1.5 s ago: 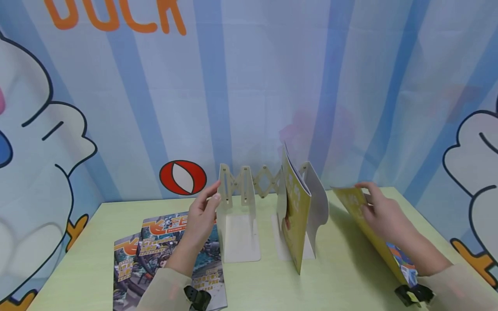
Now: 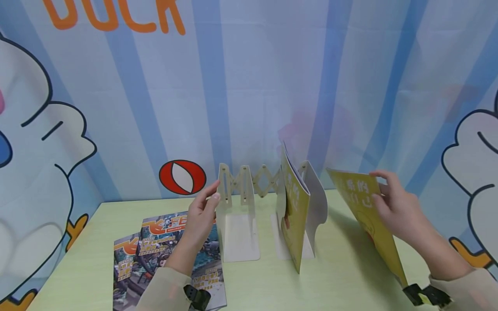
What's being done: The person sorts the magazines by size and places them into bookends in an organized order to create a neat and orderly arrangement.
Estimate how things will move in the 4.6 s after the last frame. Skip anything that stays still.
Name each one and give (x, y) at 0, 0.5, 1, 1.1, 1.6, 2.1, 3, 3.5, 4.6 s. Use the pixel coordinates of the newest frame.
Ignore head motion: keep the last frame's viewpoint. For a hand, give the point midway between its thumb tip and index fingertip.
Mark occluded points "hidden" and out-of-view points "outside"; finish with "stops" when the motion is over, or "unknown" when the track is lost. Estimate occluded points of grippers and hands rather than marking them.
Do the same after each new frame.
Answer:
yellow magazine with a red heart: (370, 220) (370, 218) (368, 214) (367, 213) (367, 209) (363, 207) (364, 208) (364, 213) (365, 221)
right hand: (361, 180) (367, 177) (373, 174) (375, 173) (382, 171) (384, 172) (387, 175) (391, 180) (395, 188)

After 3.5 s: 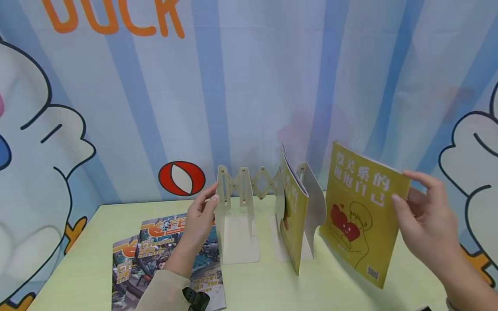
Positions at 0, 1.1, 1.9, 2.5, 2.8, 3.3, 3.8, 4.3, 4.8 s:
yellow magazine with a red heart: (363, 213) (363, 222) (363, 231) (367, 241) (373, 243) (376, 243) (365, 244) (356, 238) (348, 231)
right hand: (388, 181) (392, 189) (394, 200) (403, 215) (413, 219) (420, 220) (416, 222) (398, 221) (385, 216)

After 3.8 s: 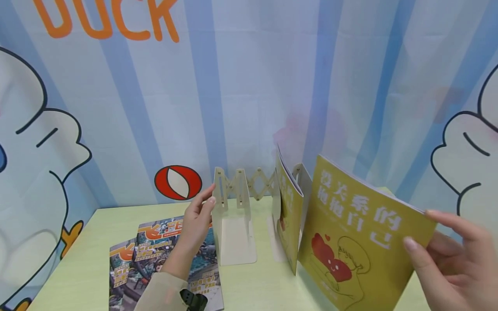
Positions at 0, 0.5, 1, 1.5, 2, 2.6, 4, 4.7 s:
yellow magazine with a red heart: (359, 243) (350, 237) (342, 230) (336, 222) (324, 216) (318, 211) (311, 214) (308, 214)
right hand: (408, 220) (390, 219) (377, 214) (367, 206) (350, 198) (340, 195) (320, 199) (314, 199)

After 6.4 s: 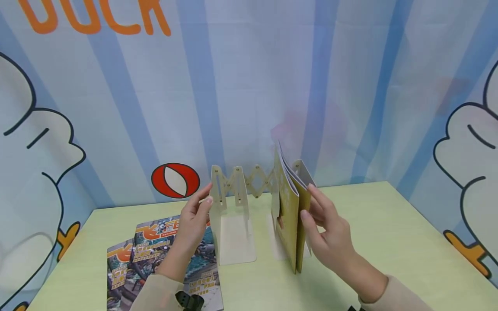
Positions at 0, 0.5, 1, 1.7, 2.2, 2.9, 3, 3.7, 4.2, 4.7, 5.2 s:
left hand: (213, 187) (214, 188) (212, 188) (213, 192) (214, 192) (214, 193) (214, 193) (197, 196) (178, 208) (166, 218) (159, 228)
right hand: (303, 197) (308, 194) (312, 189) (307, 189) (302, 194) (308, 195) (308, 193) (304, 186) stops

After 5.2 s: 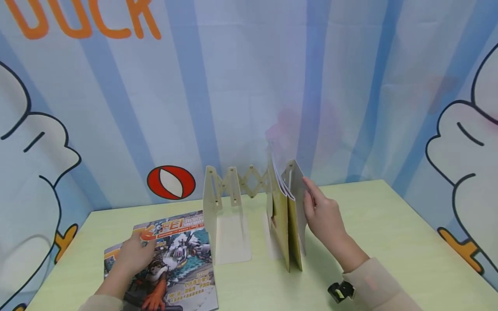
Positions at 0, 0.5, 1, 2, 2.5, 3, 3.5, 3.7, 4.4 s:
left hand: (156, 229) (154, 238) (148, 235) (135, 226) (136, 228) (135, 224) (137, 220) (137, 217) (141, 213)

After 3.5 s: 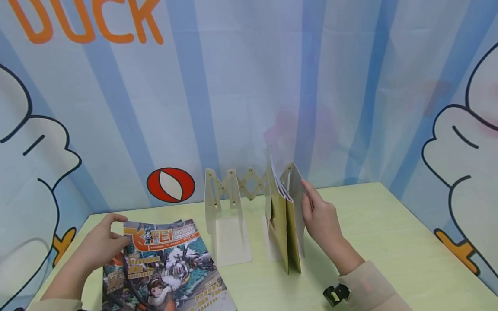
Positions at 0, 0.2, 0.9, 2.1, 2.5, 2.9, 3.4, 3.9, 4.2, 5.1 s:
comic magazine with an orange title: (171, 271) (171, 270) (171, 267) (172, 264) (172, 262) (174, 262) (175, 260) (178, 258) (179, 257) (173, 255)
left hand: (137, 223) (136, 220) (141, 216) (146, 213) (146, 211) (148, 210) (152, 208) (152, 206) (152, 207) (143, 206)

